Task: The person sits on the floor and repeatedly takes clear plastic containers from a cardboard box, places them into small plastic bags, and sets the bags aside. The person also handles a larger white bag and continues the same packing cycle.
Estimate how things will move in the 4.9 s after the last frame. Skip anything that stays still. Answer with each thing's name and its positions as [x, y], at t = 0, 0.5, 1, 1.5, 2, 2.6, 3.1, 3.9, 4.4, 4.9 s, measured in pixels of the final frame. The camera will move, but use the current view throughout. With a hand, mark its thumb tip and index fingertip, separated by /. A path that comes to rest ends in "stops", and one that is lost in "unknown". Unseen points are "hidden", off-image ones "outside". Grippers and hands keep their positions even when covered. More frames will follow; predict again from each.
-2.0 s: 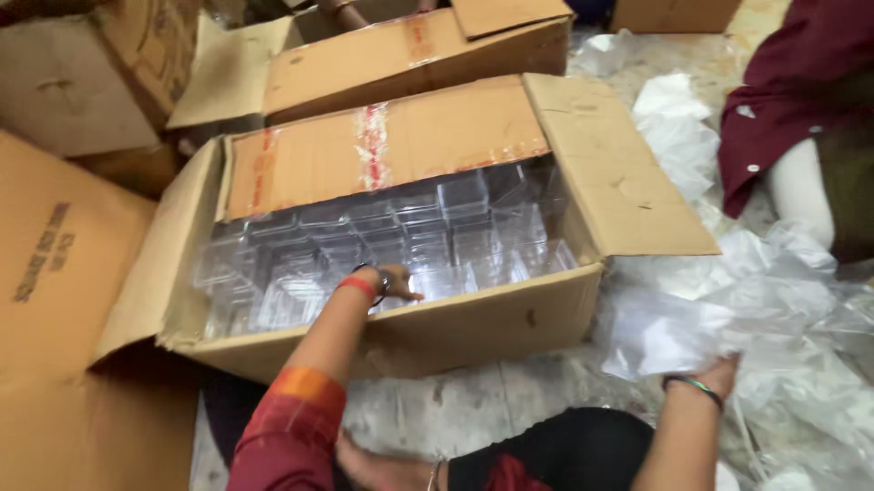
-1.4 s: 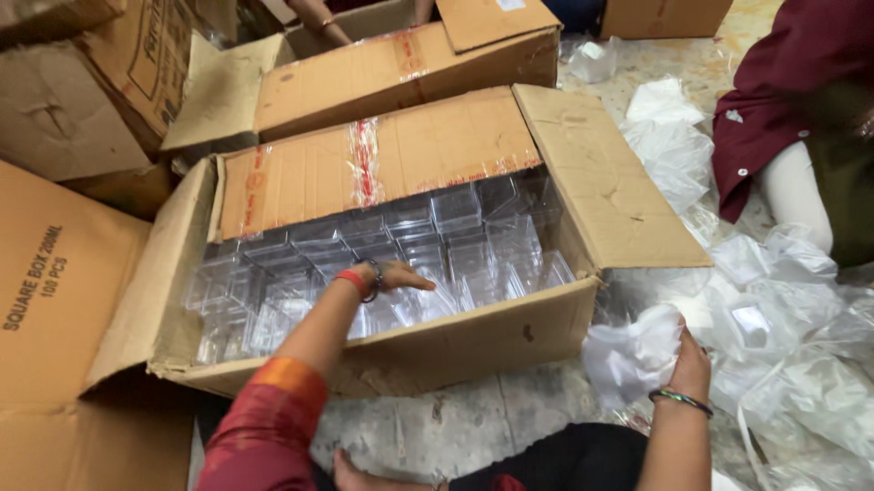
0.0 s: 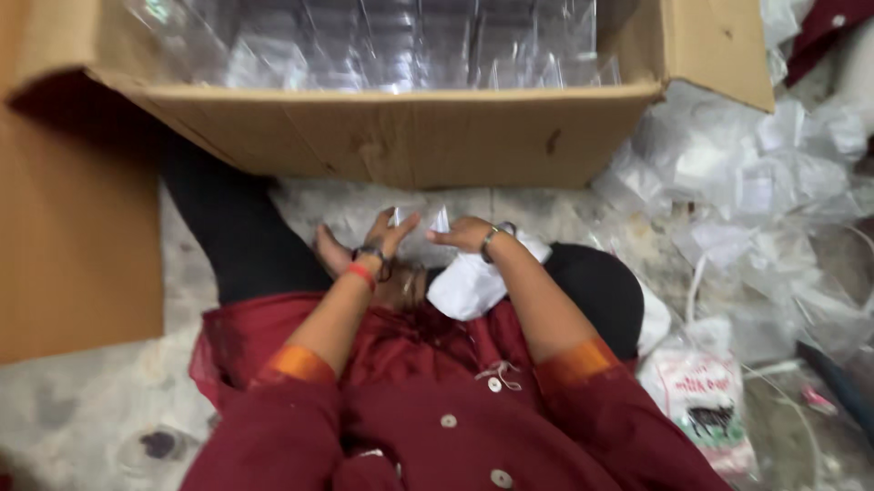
bunch of white plastic bags: [471, 284] [511, 243] [485, 239] [482, 228] [484, 220] [473, 278] [492, 254] [490, 263] [482, 259] [477, 261]
clear square plastic container: hidden hidden [536, 47] [537, 82] [530, 109] [425, 214] stops
left hand: [418, 215]/[397, 205] [530, 53]/[516, 36] [513, 48]/[504, 41] [559, 62]/[528, 80] [464, 103]/[477, 47] [413, 198]/[408, 184] [278, 20]/[248, 3] [439, 30]/[401, 15] [438, 49]/[410, 79] [459, 43]/[425, 59]
right hand: [419, 237]/[448, 246] [503, 185]/[502, 194] [495, 191]/[501, 195] [487, 178]/[498, 186] [491, 170]/[500, 173] [450, 245]/[451, 236] [489, 213]/[490, 205] [482, 220]/[484, 202] [477, 218]/[480, 199] [474, 219]/[476, 202]

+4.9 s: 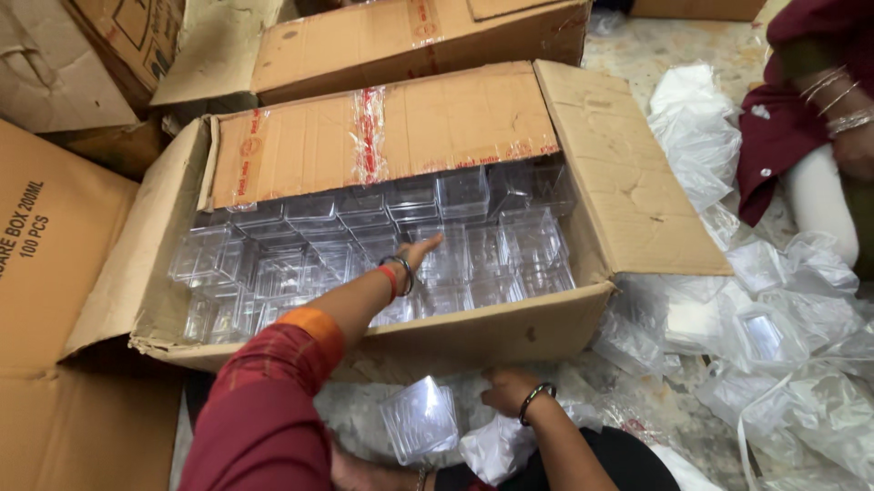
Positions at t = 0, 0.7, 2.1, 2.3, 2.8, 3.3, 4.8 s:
bunch of white plastic bags: [497, 447] [495, 438] [487, 461] [488, 463] [494, 443] [520, 443] [516, 460]
clear square plastic container: hidden [456, 251] [501, 246] [502, 243] [501, 243] [393, 439] [414, 424]
left hand: [443, 241]/[418, 252] [463, 226]/[442, 214] [492, 231]/[476, 249] [483, 217]/[476, 238] [496, 233]/[467, 222] [371, 435]/[369, 386] [370, 267]/[326, 238]
right hand: [485, 399]/[486, 377] [484, 393]/[495, 385] [472, 406]/[476, 386] [472, 409]/[478, 394] [476, 394]/[480, 376] [492, 399]/[487, 381] [499, 409]/[498, 385]

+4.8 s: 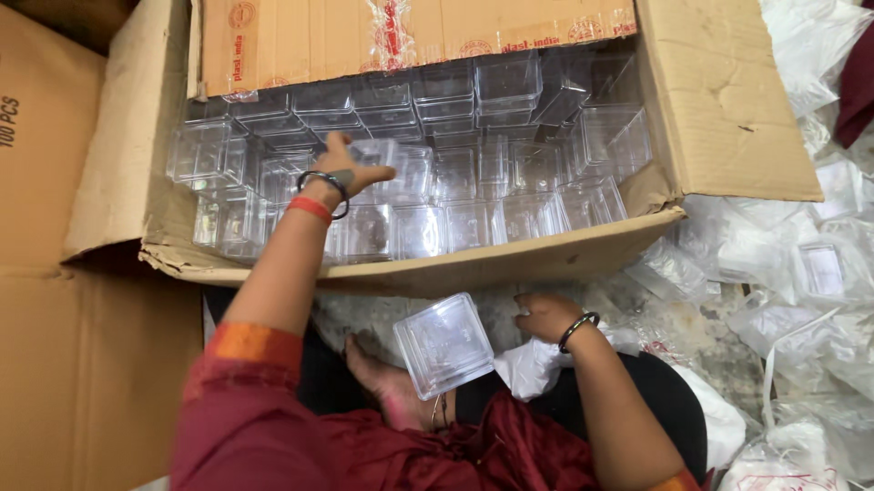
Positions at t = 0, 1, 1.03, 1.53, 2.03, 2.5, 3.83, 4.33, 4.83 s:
bunch of white plastic bags: [530, 367] [516, 343] [517, 341] [521, 390] [541, 412] [560, 395] hidden hidden [555, 389]
clear square plastic container: [392, 169] [452, 167] [437, 150] [388, 323] [437, 363] stops
left hand: [389, 173]/[339, 138] [442, 156]/[407, 102] [435, 146]/[400, 97] [363, 321]/[390, 290] [435, 442]/[330, 345] [560, 446]/[558, 372] [532, 335]/[548, 319] [532, 334]/[543, 314] [505, 423]/[490, 406]
right hand: [517, 322]/[517, 299] [504, 305]/[504, 292] [504, 303]/[505, 293] [513, 334]/[503, 298] [556, 369]/[554, 319] [551, 331]/[548, 296] unknown

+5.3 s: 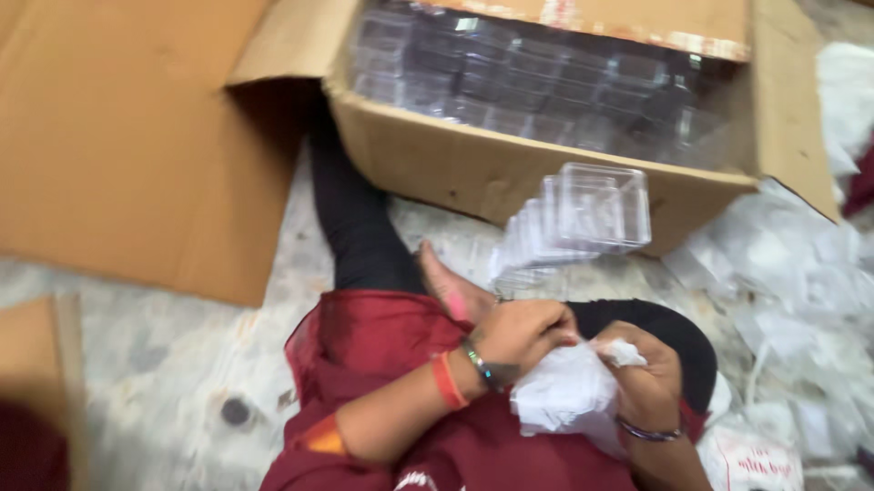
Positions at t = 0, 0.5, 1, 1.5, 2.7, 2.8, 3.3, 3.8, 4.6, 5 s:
bunch of white plastic bags: [567, 393] [571, 391] [605, 261] [565, 288] [705, 325] [691, 291] [570, 387] [583, 368] [591, 273] [608, 262]
clear square plastic container: [580, 215] [580, 215] [580, 215] [580, 215] [580, 215] [580, 215] [580, 215] [580, 215] [567, 236] [582, 221]
clear square plastic container: [602, 207] [602, 207] [587, 197] [565, 234] [828, 268] hidden hidden hidden hidden hidden
left hand: [572, 340]/[565, 333] [516, 266]/[526, 297] [534, 183]/[530, 159] [523, 195]/[531, 158] [524, 282]/[498, 237] [551, 299]/[533, 248] [551, 320]/[546, 316] [495, 233]/[508, 251] [558, 187]/[557, 160] [549, 188]/[553, 165]
right hand: [603, 350]/[599, 349] [604, 335]/[587, 350] [652, 188]/[664, 153] [624, 244]/[612, 234] [816, 263]/[801, 276] [747, 261]/[753, 262] [583, 341]/[576, 338] [599, 310]/[593, 312] [640, 220]/[628, 212] [646, 204]/[635, 200]

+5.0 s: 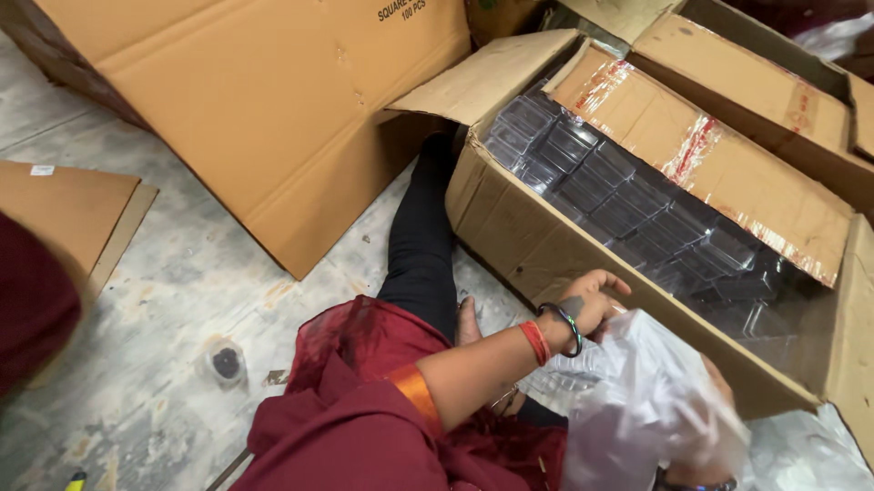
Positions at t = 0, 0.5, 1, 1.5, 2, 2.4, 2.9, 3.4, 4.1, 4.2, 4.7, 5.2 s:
bunch of white plastic bags: [642, 409] [642, 384] [614, 436] [602, 457] [584, 482] [573, 480] [575, 479] outside outside outside outside outside
stack of flattened cardboard boxes: [280, 109] [280, 109] [250, 53] [285, 9] [354, 61] [445, 180] [415, 191] [435, 214] stops
clear square plastic container: [635, 357] [624, 367] [590, 415] [576, 376] [591, 408] [595, 421] [592, 424] [600, 443] outside outside outside outside
clear square plastic container: hidden hidden hidden [494, 389] [494, 389] [494, 389] [494, 389] [494, 389] [494, 389] [494, 389] [523, 364] [576, 355]
clear square plastic container: hidden hidden hidden [499, 434] [499, 434] [499, 434] [499, 434] [499, 434] [499, 434] [499, 434] [499, 434] [552, 423]
left hand: [612, 313]/[624, 294] [480, 258]/[467, 222] [123, 5]/[90, 32] [229, 105]/[189, 110] [280, 213]/[228, 206] [392, 294]/[378, 279] [384, 277]/[345, 237] [544, 479]/[574, 420] [516, 388]/[521, 339] [497, 358]/[498, 312] [509, 335]/[510, 338] [529, 354]/[525, 329]
right hand: [702, 373]/[691, 364] [671, 366]/[662, 357] [650, 393]/[642, 384] [641, 411]/[638, 401] [615, 437]/[610, 422] [602, 440]/[598, 426] [609, 443]/[607, 432] [618, 490]/[612, 484] outside outside outside/[580, 457] [568, 454]/[561, 440]

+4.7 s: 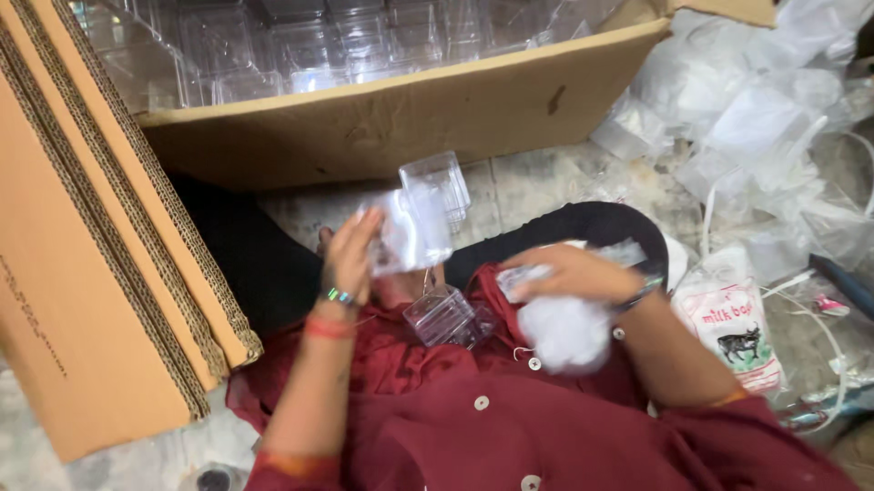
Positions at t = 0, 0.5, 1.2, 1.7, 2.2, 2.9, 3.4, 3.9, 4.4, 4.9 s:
bunch of white plastic bags: [564, 327] [525, 315] [500, 239] [513, 243] [485, 265] [489, 305] [478, 216] [445, 224] [441, 227] [565, 175]
clear square plastic container: [410, 229] [436, 181] [454, 150] [437, 171] [437, 171] [437, 171] [436, 164] [423, 185] [414, 188] [660, 57]
clear square plastic container: [438, 316] [458, 275] hidden hidden hidden hidden hidden hidden hidden hidden
left hand: [376, 219]/[384, 214] [395, 231]/[378, 203] [446, 162]/[400, 149] [518, 239]/[469, 172] [446, 224]/[437, 209] [408, 215]/[423, 218] [399, 182]/[396, 176] [380, 165]/[370, 137] [360, 148]/[366, 144] [373, 189]/[327, 163]
right hand: [529, 289]/[512, 255] [493, 277]/[487, 262] [492, 142]/[484, 156] [521, 177]/[511, 166] [488, 192]/[484, 192] [535, 217]/[501, 233] [482, 160]/[490, 145] [469, 172]/[453, 151] [458, 166]/[455, 170] [682, 117]/[657, 95]

